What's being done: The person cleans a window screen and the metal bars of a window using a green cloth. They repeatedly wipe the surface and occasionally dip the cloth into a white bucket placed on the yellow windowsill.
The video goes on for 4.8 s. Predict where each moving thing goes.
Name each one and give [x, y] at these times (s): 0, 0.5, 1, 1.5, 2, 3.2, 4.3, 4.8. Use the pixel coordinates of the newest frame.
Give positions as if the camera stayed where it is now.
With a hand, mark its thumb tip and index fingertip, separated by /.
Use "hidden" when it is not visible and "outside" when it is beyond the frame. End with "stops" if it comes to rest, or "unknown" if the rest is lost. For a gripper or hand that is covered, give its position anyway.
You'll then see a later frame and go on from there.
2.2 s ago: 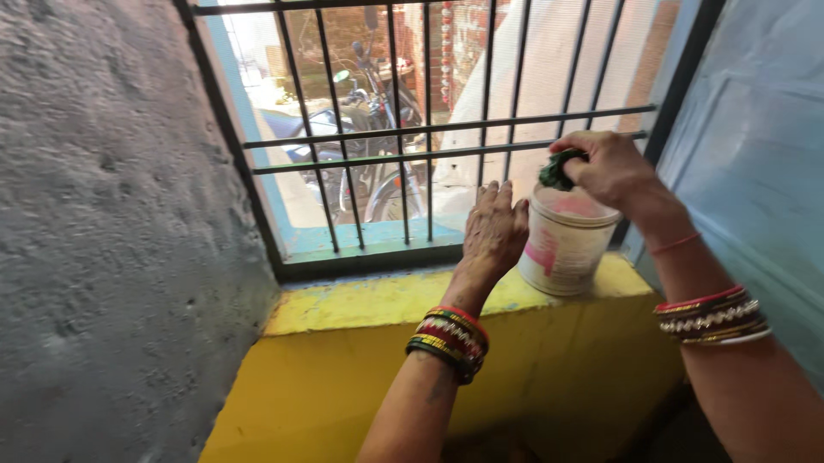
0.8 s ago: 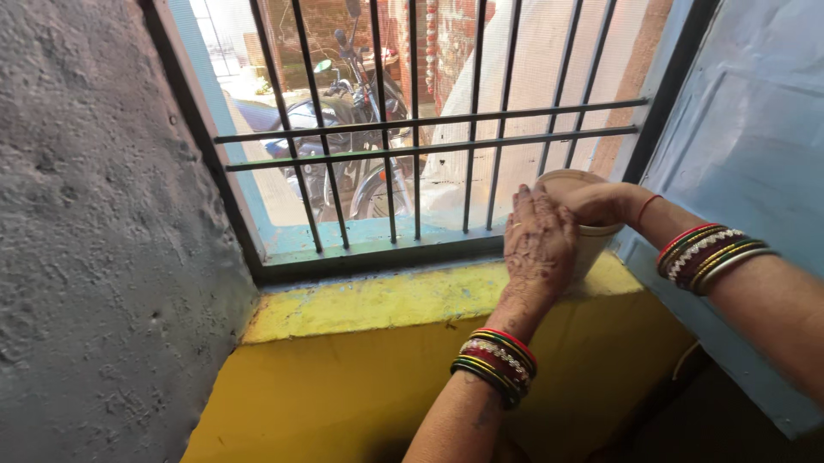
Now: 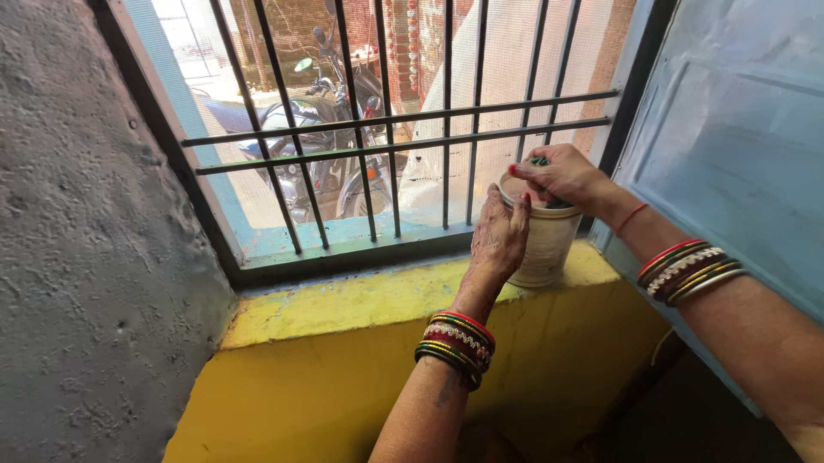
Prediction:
green cloth: [546, 177] [552, 171] [557, 164] [541, 186] [556, 172] [504, 136] [389, 180] [387, 170]
left hand: [524, 195]/[491, 184] [528, 194]/[491, 183] [467, 223]/[450, 214] [424, 256]/[414, 247] [424, 254]/[414, 248] [398, 241]/[388, 210] [384, 238]/[367, 209] [387, 240]/[369, 207]
right hand: [513, 165]/[521, 179] [511, 170]/[521, 190] [553, 135]/[548, 144] [532, 193]/[533, 186] [540, 184]/[539, 178] [493, 153]/[494, 124] [388, 183]/[383, 168] [398, 159]/[402, 141]

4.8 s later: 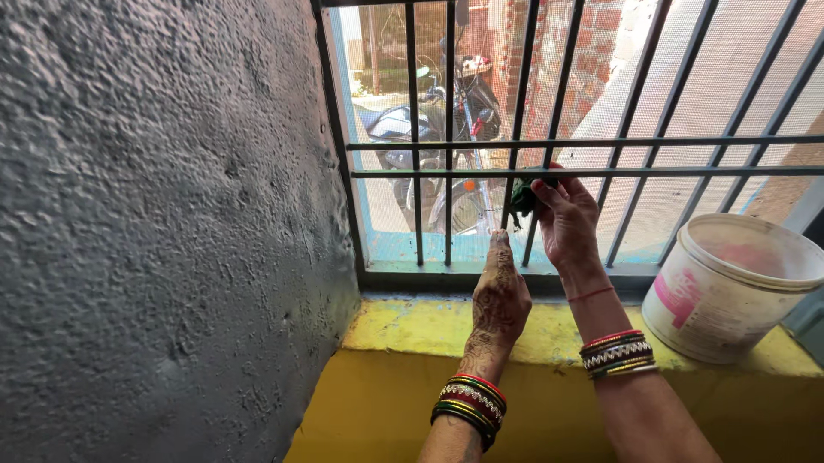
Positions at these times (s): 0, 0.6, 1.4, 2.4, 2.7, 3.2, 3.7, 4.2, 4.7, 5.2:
green cloth: [525, 194] [531, 245] [529, 219] [495, 210] [484, 216] [554, 258] [563, 269] [523, 268] hidden hidden
left hand: [513, 269]/[501, 231] [508, 267]/[497, 233] [500, 269]/[480, 228] [487, 264]/[461, 227] [471, 264]/[448, 228] [491, 269]/[475, 232] [490, 267]/[479, 230] [524, 279]/[530, 266] [472, 272]/[476, 263] [491, 268]/[487, 260]
right hand: [541, 184]/[548, 165] [539, 250]/[534, 235] [535, 223]/[540, 212] [508, 229]/[496, 205] [479, 246]/[475, 235] [574, 269]/[554, 258] [575, 279]/[562, 266] [541, 278]/[534, 252] [570, 271]/[555, 262] [569, 269]/[558, 262]

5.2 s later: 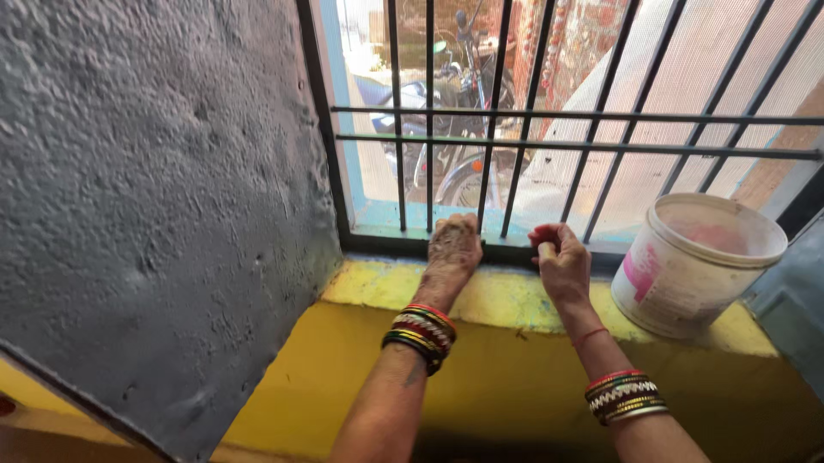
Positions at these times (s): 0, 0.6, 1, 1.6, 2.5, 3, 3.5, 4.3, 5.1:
green cloth: hidden [464, 227] [465, 230] [471, 228] [480, 226] [466, 230] [481, 230] hidden hidden
left hand: [474, 236]/[470, 228] [465, 236]/[465, 225] [458, 229]/[459, 221] [466, 233]/[459, 235] [478, 234]/[470, 227] [457, 227]/[453, 231] [468, 240]/[475, 228] [508, 257]/[513, 247] [453, 240]/[457, 236]

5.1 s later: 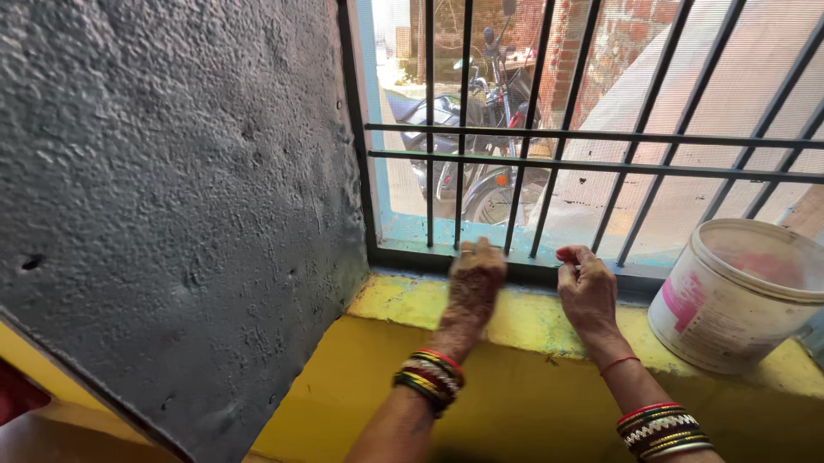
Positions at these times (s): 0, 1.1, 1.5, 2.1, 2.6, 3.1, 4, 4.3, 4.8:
green cloth: hidden [453, 242] [447, 226] [447, 233] hidden hidden hidden [491, 242] [475, 239]
left hand: [481, 259]/[485, 255] [445, 246]/[453, 237] [450, 238]/[449, 232] [439, 250]/[446, 243] [399, 233]/[399, 234] [396, 233]/[395, 234] [406, 246]/[403, 246] [503, 265]/[507, 266] [477, 249]/[481, 248]

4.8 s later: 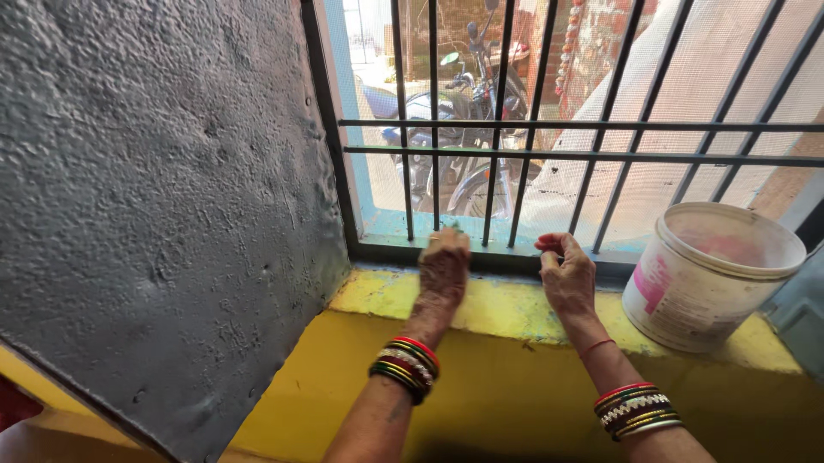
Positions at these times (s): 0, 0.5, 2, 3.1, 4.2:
green cloth: [453, 230] [532, 241] [564, 251] hidden [558, 226]
left hand: [456, 240]/[460, 239] [515, 245]/[523, 234] [472, 269]/[470, 242] [466, 267]/[460, 237] [489, 279]/[482, 242]
right hand: [548, 250]/[542, 241] [533, 253]/[539, 236] [580, 266]/[566, 258] [492, 274]/[488, 270] [551, 235]/[555, 224]

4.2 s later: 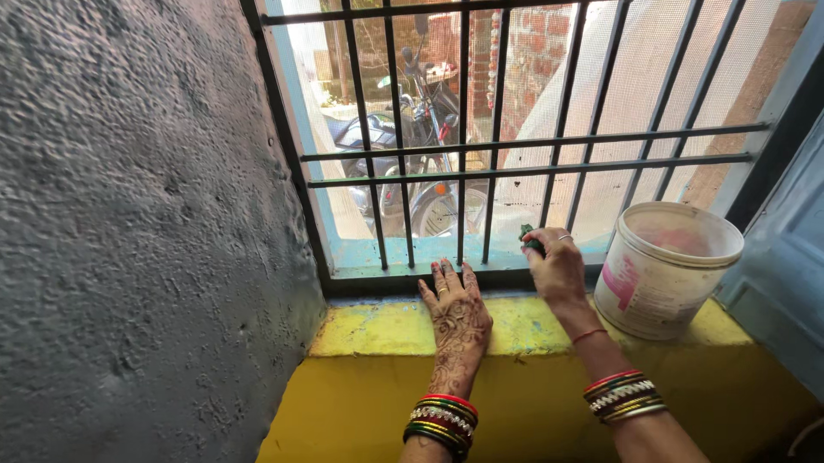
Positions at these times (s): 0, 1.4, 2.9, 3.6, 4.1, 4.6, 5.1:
green cloth: [530, 239] hidden [485, 181] [485, 161] [570, 142] [616, 141] [590, 150]
left hand: [471, 299]/[459, 263] [473, 225]/[469, 167] [484, 242]/[470, 170] [486, 244]/[471, 171] [488, 237]/[467, 171] [554, 203]/[543, 149] [545, 204]/[547, 138]
right hand: [525, 249]/[528, 237] [530, 184]/[510, 171] [509, 191]/[493, 172] [498, 170]/[485, 148] [583, 142]/[575, 132] [629, 146]/[615, 139] [563, 165]/[563, 158]

